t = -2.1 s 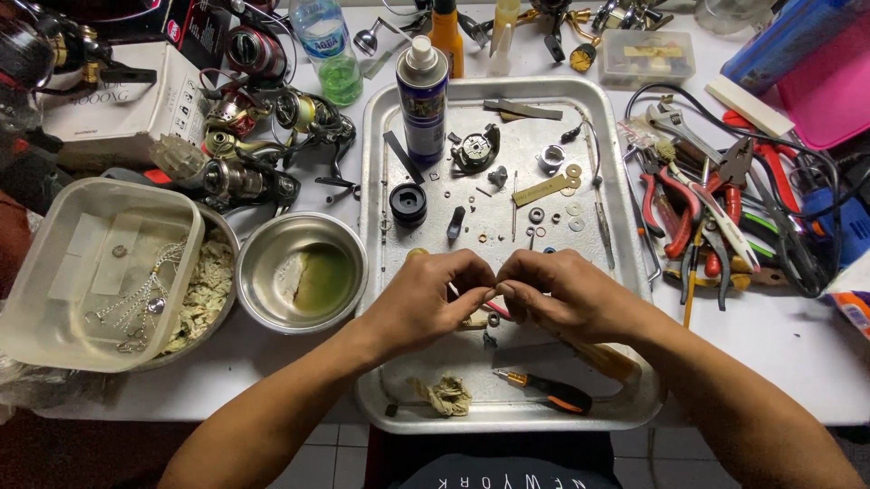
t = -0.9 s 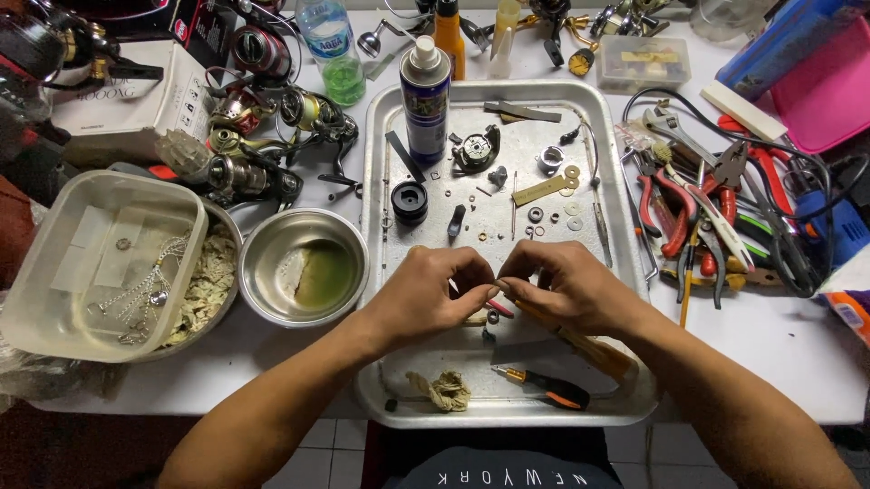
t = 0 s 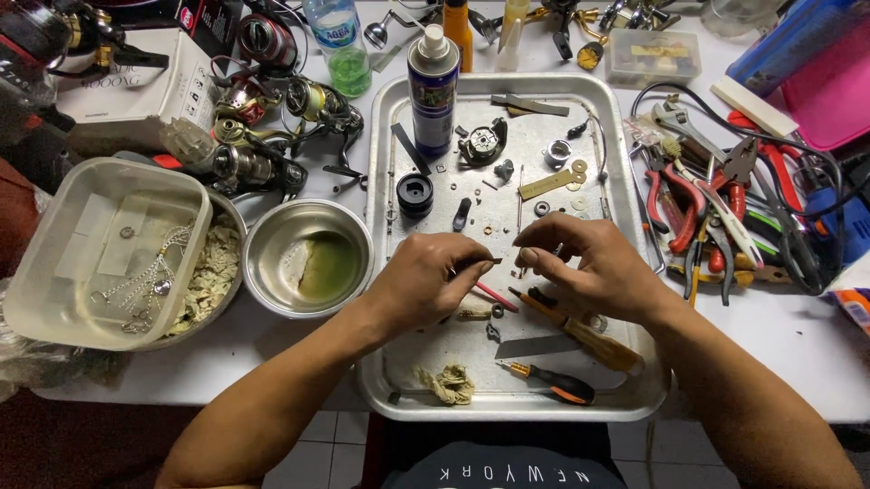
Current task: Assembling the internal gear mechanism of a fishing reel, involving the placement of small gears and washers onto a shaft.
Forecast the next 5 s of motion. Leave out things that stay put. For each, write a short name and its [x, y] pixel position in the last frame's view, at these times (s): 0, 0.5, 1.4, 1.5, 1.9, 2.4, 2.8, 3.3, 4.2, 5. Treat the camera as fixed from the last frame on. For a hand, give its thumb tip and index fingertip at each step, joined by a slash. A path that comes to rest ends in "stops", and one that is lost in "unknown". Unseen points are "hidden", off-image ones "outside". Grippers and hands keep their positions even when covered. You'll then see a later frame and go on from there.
right hand: [523, 251]/[514, 243] [565, 217]/[554, 207] [516, 280]/[508, 264] [515, 281]/[509, 268] [517, 271]/[509, 267] [513, 270]/[508, 264] [515, 270]/[509, 266] [514, 267]/[509, 263] [515, 267]/[507, 264] [513, 270]/[503, 270]

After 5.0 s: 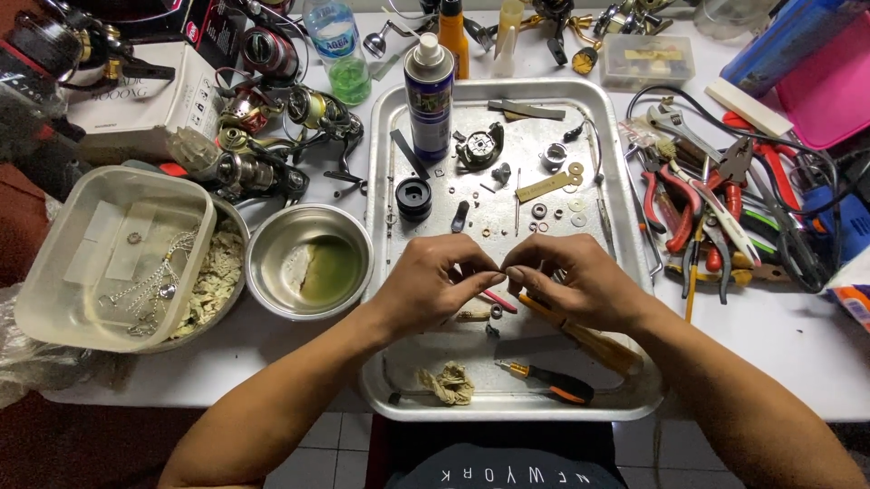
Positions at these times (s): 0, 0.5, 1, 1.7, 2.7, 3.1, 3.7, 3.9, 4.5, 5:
left hand: [495, 274]/[498, 273] [491, 273]/[496, 274] [496, 277]/[494, 281] [495, 275]/[495, 279] [499, 286]/[490, 287] [491, 274]/[493, 271] [495, 284]/[494, 285] [497, 284]/[495, 286] [485, 275]/[504, 269] [489, 274]/[505, 236]
right hand: [511, 271]/[500, 271] [511, 269]/[503, 266] [512, 272]/[504, 272] [511, 277]/[506, 275] [510, 289]/[505, 285] [513, 288]/[511, 288] [512, 281]/[511, 281] [513, 287]/[509, 287] [520, 271]/[518, 272] [516, 273]/[509, 269]

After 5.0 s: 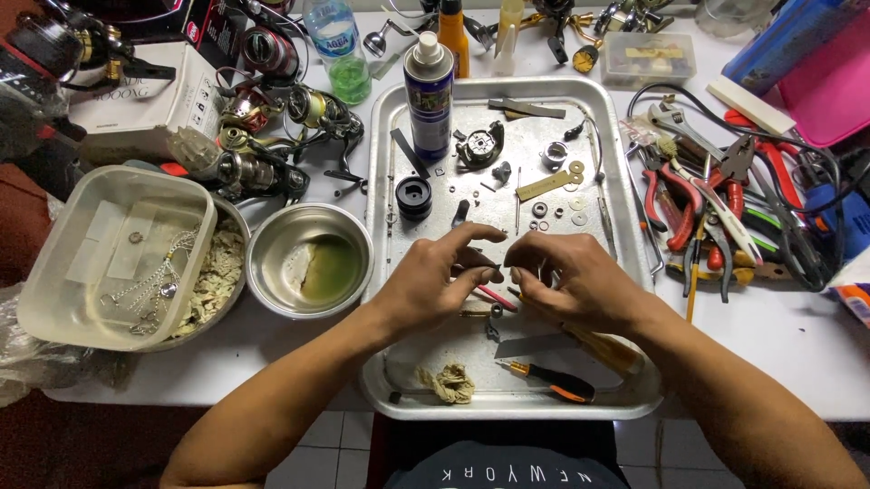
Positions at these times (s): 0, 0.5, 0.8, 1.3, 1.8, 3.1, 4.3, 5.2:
left hand: [489, 272]/[505, 234] [490, 272]/[496, 264] [496, 277]/[495, 274] [490, 280]/[493, 275] [491, 281]/[495, 276] [490, 278]/[497, 273] [489, 274]/[499, 269] [492, 276]/[491, 271]
right hand: [517, 272]/[510, 267] [512, 287]/[507, 278] [510, 283]/[512, 285] [507, 291]/[513, 291] [508, 290]/[514, 288] [515, 285]/[523, 281] [519, 281]/[519, 280] [507, 288]/[508, 285]

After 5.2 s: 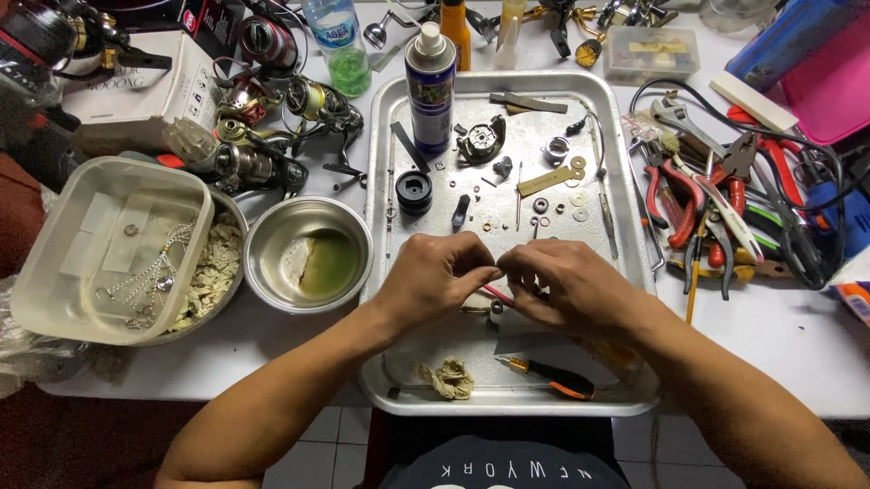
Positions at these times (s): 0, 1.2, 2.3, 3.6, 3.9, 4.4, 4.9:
small thin metal pin: [496, 268] [494, 268] [493, 254] [508, 257] stops
left hand: [493, 272]/[492, 267] [495, 272]/[494, 264] [487, 261]/[498, 222] [504, 262]/[510, 270] [503, 259]/[505, 270] stops
right hand: [508, 284]/[509, 280] [505, 287]/[503, 279] [515, 267]/[506, 255] [512, 266]/[508, 259] [503, 271]/[502, 264] [508, 269]/[506, 262] [517, 268]/[515, 264]

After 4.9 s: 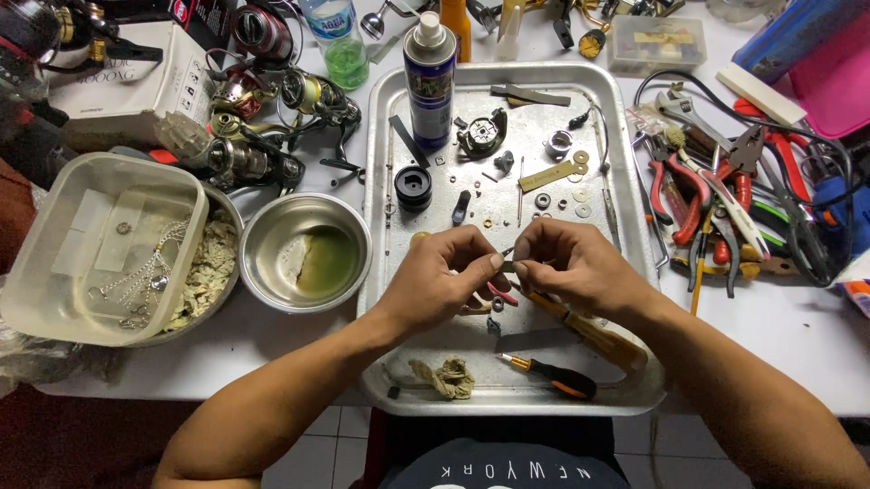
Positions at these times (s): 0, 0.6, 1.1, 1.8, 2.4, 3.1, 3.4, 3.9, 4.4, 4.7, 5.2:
small thin metal pin: [507, 253] [506, 259] [502, 255] [508, 275] [505, 271] [508, 300] [509, 299] [504, 279] stops
small scrap of sandpaper: [510, 266] [505, 272] [518, 250] [513, 269] [516, 270] [514, 305] [515, 303] [512, 275] [512, 277] [513, 280] [510, 285]
left hand: [506, 261]/[503, 271] [506, 268]/[502, 280] [499, 261]/[495, 273] [513, 278]/[514, 282] [503, 275]/[501, 287] [507, 301]/[500, 314] [507, 299]/[500, 314] [502, 280]/[496, 295] stops
right hand: [519, 266]/[516, 262] [505, 275]/[507, 275] [520, 249]/[524, 260] [510, 266]/[514, 286] [514, 270]/[520, 288] [510, 309]/[520, 315] [512, 306]/[525, 315] [511, 275]/[514, 295] [511, 279]/[515, 296] stops

